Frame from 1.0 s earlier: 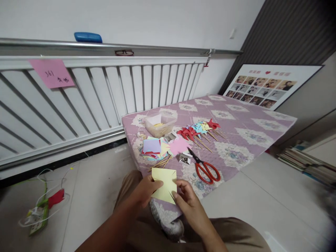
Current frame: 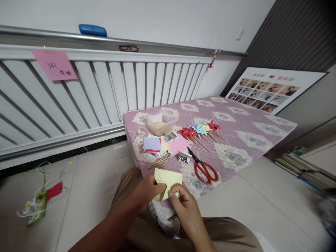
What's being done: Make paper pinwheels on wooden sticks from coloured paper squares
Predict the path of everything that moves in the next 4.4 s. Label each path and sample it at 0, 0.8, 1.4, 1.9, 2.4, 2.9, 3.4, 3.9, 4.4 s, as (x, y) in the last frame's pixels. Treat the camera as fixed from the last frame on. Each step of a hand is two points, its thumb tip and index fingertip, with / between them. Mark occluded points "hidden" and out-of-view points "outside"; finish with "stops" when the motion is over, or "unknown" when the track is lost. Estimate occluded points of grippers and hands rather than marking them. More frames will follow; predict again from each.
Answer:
yellow paper pinwheel: (167, 183) (168, 185) (170, 189) (169, 193) (176, 185) (174, 185) (169, 185) (167, 189) (168, 189)
left hand: (168, 188)/(172, 184) (166, 187)/(171, 185) (165, 192)/(170, 189) (163, 196)/(168, 199) (172, 196)/(172, 185) (170, 186)/(171, 186) (167, 183)/(168, 185) (166, 188)/(167, 191) (166, 189)/(168, 192)
right hand: (170, 190)/(171, 198) (171, 190)/(175, 199) (174, 188)/(171, 183) (165, 193)/(163, 187) (175, 184)/(174, 178) (172, 185)/(171, 179) (181, 186)/(182, 181) (174, 203)/(168, 196) (172, 203)/(168, 199)

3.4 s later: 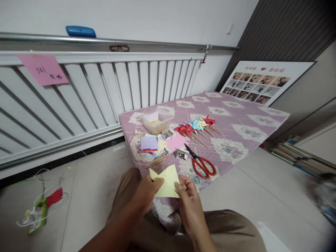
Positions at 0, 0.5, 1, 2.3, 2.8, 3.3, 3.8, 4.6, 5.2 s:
yellow paper pinwheel: (166, 182) (164, 187) (165, 186) (166, 187) (167, 187) (169, 190) (169, 191) (171, 183) (169, 182)
left hand: (165, 180)/(166, 182) (164, 185)/(165, 188) (164, 187)/(166, 189) unknown
right hand: (178, 182)/(179, 177) (172, 199)/(166, 193) (170, 199)/(166, 196) (170, 191)/(175, 199) (170, 191)/(175, 200) (174, 186)/(173, 182) (166, 191)/(164, 187) (172, 182)/(171, 178) (169, 183)/(167, 178)

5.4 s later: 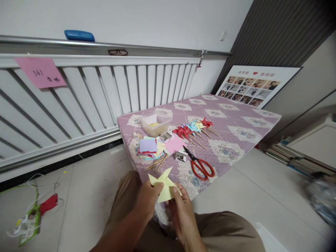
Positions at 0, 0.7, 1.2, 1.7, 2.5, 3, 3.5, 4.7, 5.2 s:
yellow paper pinwheel: (164, 185) (157, 191) (157, 191) (158, 188) (158, 187) (157, 187) (157, 187) (160, 190) (162, 180)
left hand: (164, 184)/(164, 184) (156, 190)/(160, 188) (156, 191)/(159, 188) (158, 190)/(160, 187) (158, 188)/(162, 187) (158, 189)/(161, 188) (156, 190)/(159, 191) (158, 191)/(160, 192) unknown
right hand: (173, 185)/(172, 182) (165, 197)/(161, 196) (165, 205)/(159, 204) (162, 195)/(163, 202) (163, 190)/(166, 199) (161, 190)/(164, 198) (162, 185)/(165, 186) (161, 190)/(161, 192) (186, 162)/(184, 165)

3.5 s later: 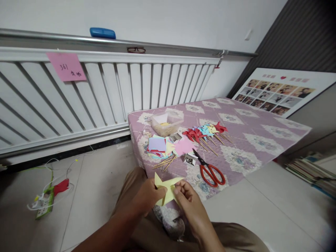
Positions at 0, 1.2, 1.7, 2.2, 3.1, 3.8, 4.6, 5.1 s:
yellow paper pinwheel: (167, 188) (168, 190) (170, 181) (172, 174) (172, 174) (172, 173) (170, 173) (168, 176)
right hand: (173, 186)/(174, 187) (170, 191)/(169, 193) (196, 166)/(194, 169) (192, 160)/(191, 163) (192, 159)/(190, 162) (191, 168)/(188, 172) (188, 175)/(188, 179) (185, 178)/(185, 181)

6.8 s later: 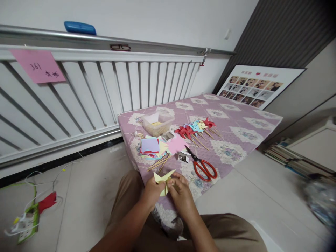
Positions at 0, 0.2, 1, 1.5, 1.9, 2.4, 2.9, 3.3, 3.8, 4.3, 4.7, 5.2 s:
yellow paper pinwheel: (164, 181) (163, 183) (164, 185) (165, 186) (167, 188) (169, 188) stops
left hand: (167, 182)/(167, 180) (166, 184)/(167, 183) (164, 186)/(167, 184) (164, 189)/(165, 190) (164, 190)/(166, 190) (164, 191)/(166, 190) (165, 192)/(166, 192) (166, 191)/(167, 191) (165, 193)/(167, 194) (165, 191)/(166, 193) (166, 193)/(166, 194) (168, 191)/(168, 192)
right hand: (169, 183)/(167, 185) (168, 185)/(165, 187) (169, 187)/(168, 192) (169, 189)/(175, 191) (170, 189)/(170, 187) (172, 188)/(171, 192) (174, 188)/(173, 193) (175, 189)/(173, 194) (173, 190)/(174, 194) (173, 190)/(171, 191) stops

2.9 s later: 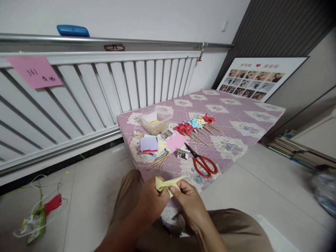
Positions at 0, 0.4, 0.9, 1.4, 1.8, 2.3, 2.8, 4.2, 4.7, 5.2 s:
yellow paper pinwheel: (168, 185) (168, 185) (169, 186) (169, 185) (169, 185) (169, 185) (167, 188) (140, 168) (139, 171) (140, 174)
wooden stick: hidden hidden hidden hidden hidden hidden hidden (162, 163) (162, 160) (170, 170)
left hand: (163, 189)/(164, 189) (163, 189)/(165, 189) (163, 190)/(164, 191) (163, 189)/(164, 190) (164, 190)/(163, 191) (166, 188)/(165, 189) (167, 189)/(166, 190) (141, 171)/(140, 170) (140, 173)/(139, 172) (140, 176)/(139, 175)
right hand: (171, 185)/(170, 190) (171, 186)/(171, 190) (170, 187)/(171, 191) (170, 186)/(168, 188) (170, 187)/(168, 188) (170, 186)/(170, 187) (169, 186)/(168, 188) (167, 166)/(164, 165) (163, 164)/(158, 164) (173, 174)/(171, 174)

